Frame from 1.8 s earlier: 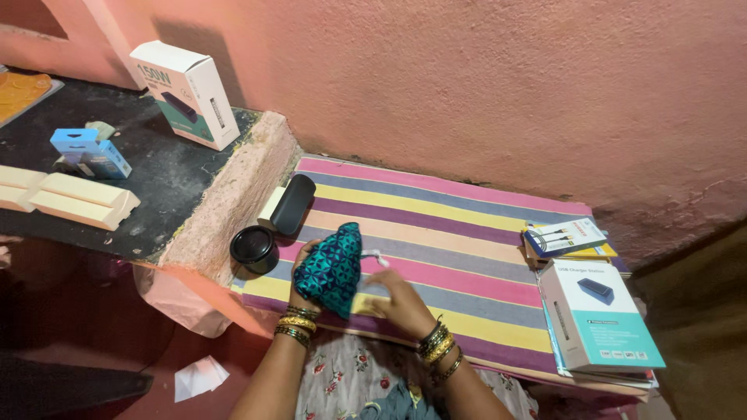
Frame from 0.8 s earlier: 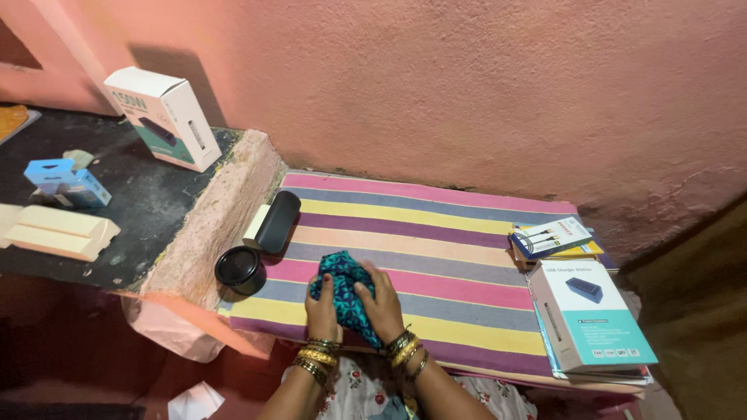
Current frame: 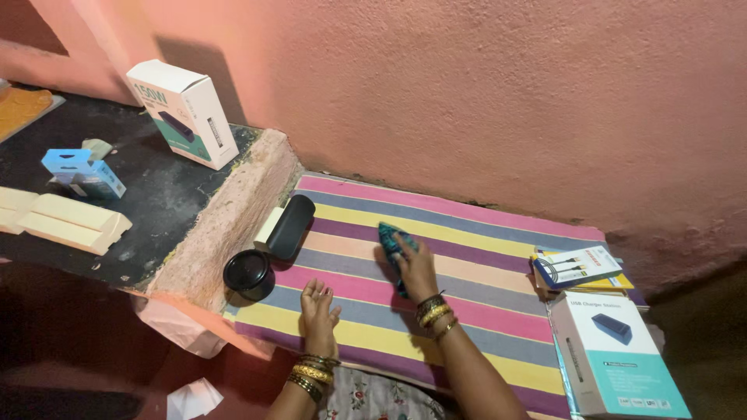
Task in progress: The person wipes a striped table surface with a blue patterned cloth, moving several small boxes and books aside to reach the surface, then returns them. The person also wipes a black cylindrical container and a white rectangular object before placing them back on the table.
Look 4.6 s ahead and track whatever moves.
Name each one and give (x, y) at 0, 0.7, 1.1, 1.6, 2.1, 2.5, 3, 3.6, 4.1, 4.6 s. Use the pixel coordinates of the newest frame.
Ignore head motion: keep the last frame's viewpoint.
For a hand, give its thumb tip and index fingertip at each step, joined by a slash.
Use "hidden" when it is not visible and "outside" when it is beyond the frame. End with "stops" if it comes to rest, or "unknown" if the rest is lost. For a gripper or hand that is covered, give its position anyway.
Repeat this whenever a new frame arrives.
blue patterned cloth: (396, 247) (347, 216) (316, 246) (360, 274) (410, 307) (408, 307) (413, 308) (403, 309) stops
black oblong case: (291, 226) (295, 222) (294, 216) (336, 262) (485, 317) (581, 307) (636, 313) (607, 311) stops
left hand: (327, 292)/(316, 281) (304, 251)/(290, 215) (295, 237)/(279, 216) (307, 280)/(323, 271) (464, 337)/(460, 315) (551, 332)/(551, 303) (593, 326)/(608, 305) (528, 319)/(537, 283) (266, 282)/(237, 261) (264, 286)/(239, 273)
right hand: (391, 259)/(392, 237) (343, 234)/(340, 224) (312, 269)/(303, 260) (305, 386)/(297, 376) (410, 332)/(411, 310) (400, 334)/(398, 311) (393, 345)/(397, 314) (395, 333)/(404, 309) (405, 332)/(400, 315) (403, 332)/(398, 314)

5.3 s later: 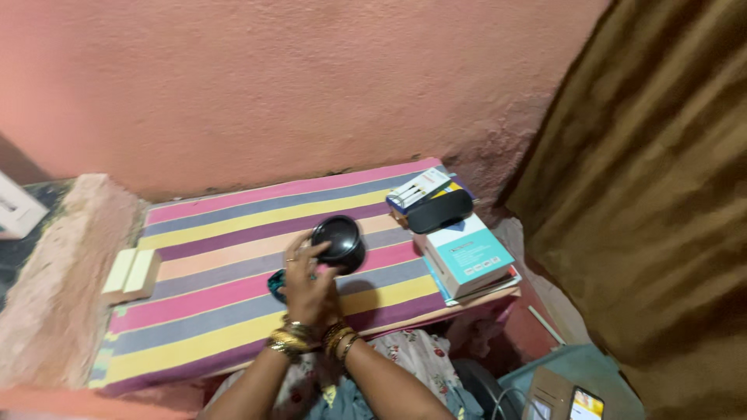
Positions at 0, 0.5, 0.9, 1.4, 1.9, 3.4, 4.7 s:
black cylindrical container: (337, 243) (466, 229) stops
white grooved rectangular block: (131, 274) (131, 274) (131, 274) (131, 274) (134, 272) (404, 250) (476, 265)
left hand: (337, 268)/(325, 243) (467, 251)/(459, 228) (469, 249)/(464, 218) (237, 252)/(214, 234) (146, 284)/(104, 279) (396, 275)/(390, 244) (447, 315)/(438, 277)
right hand: (287, 297)/(294, 279) (296, 300)/(280, 294) (292, 303)/(280, 298) (294, 302)/(281, 295) (291, 305)/(280, 292) (291, 306)/(282, 291) (295, 306)/(287, 290)

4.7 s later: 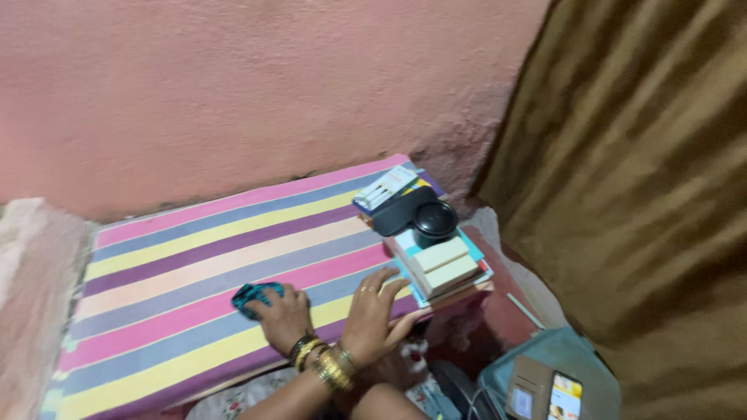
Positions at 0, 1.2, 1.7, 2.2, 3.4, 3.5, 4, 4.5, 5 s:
blue patterned cloth: (254, 299) (156, 256) (31, 329) outside outside (114, 396) (323, 267) stops
right hand: (261, 321)/(251, 305) (165, 268)/(155, 258) (47, 346)/(33, 344) outside outside (142, 404)/(114, 401) (325, 288)/(320, 271) stops

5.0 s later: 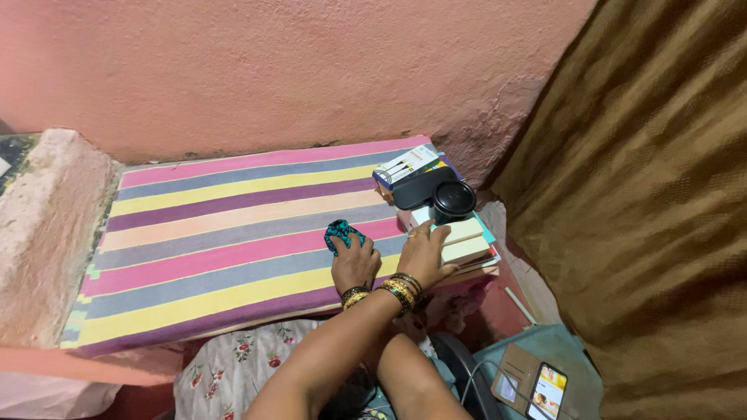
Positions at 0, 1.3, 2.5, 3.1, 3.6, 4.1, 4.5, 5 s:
blue patterned cloth: (340, 234) (293, 245) (331, 249) stops
white grooved rectangular block: (462, 240) (261, 273) (266, 265) (259, 259) (118, 283) (86, 293) (78, 296) (65, 310)
left hand: (453, 268)/(447, 230) (285, 297)/(237, 275) (282, 288)/(243, 268) (279, 277)/(241, 247) (136, 305)/(101, 280) (105, 314)/(69, 297) (110, 305)/(59, 293) (362, 252)/(352, 217)
right hand: (340, 255)/(334, 237) (307, 257)/(296, 235) (339, 268)/(326, 252) (340, 269)/(330, 252) (339, 269)/(329, 253) (339, 268)/(329, 252) (340, 267)/(328, 257) (330, 260)/(332, 248)

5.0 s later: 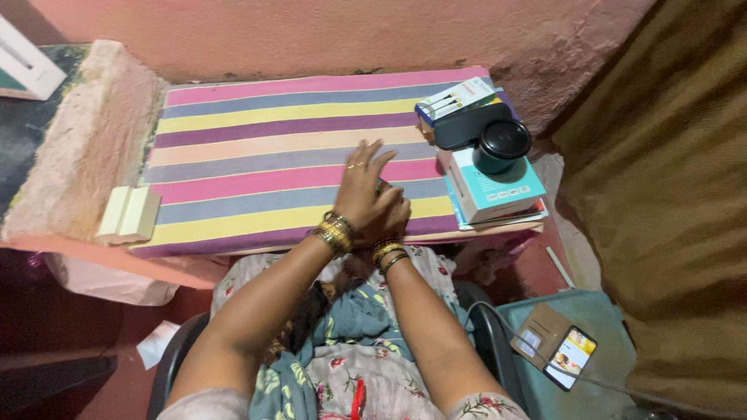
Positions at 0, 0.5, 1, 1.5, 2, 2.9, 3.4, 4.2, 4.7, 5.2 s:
blue patterned cloth: (365, 186) (364, 185) (363, 186) (360, 185) (303, 183) (333, 179) stops
black cylindrical container: (502, 146) (503, 143) (479, 165) (293, 209) (301, 209) (296, 201) (206, 167) (141, 159) (140, 162) (137, 163)
left hand: (396, 190)/(389, 151) (505, 173)/(494, 123) (480, 193)/(467, 150) (313, 219)/(271, 198) (319, 221)/(275, 199) (318, 217)/(281, 195) (227, 183)/(194, 159) (146, 174)/(141, 159) (135, 169)/(136, 162) (135, 170)/(134, 162)
right hand: (363, 196)/(367, 185) (363, 206)/(359, 187) (368, 203)/(357, 191) (366, 203)/(356, 190) (318, 211)/(300, 190) (339, 189)/(336, 175) stops

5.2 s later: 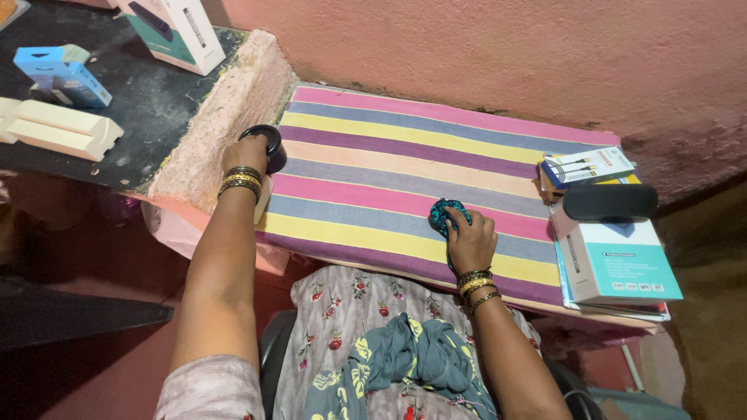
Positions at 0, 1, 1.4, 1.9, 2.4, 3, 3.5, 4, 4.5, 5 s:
blue patterned cloth: (447, 216) (438, 213) (440, 215) (445, 215) (425, 218) (464, 198) (464, 198) (461, 198) stops
black oblong case: (609, 202) (607, 201) (600, 202) (414, 179) (423, 218) (423, 218) (408, 196) (329, 149) (306, 122) (294, 112)
left hand: (261, 155)/(262, 147) (554, 221)/(564, 182) (565, 224)/(578, 190) (407, 210)/(391, 190) (404, 249)/(389, 221) (411, 252)/(393, 222) (407, 220)/(398, 188) (339, 170)/(322, 144) (308, 138)/(296, 120) (291, 121)/(287, 122)
right hand: (448, 223)/(449, 210) (442, 227)/(448, 210) (442, 226)/(444, 208) (446, 226)/(448, 212) (428, 236)/(427, 221) (462, 214)/(464, 199) (461, 208)/(463, 193) stops

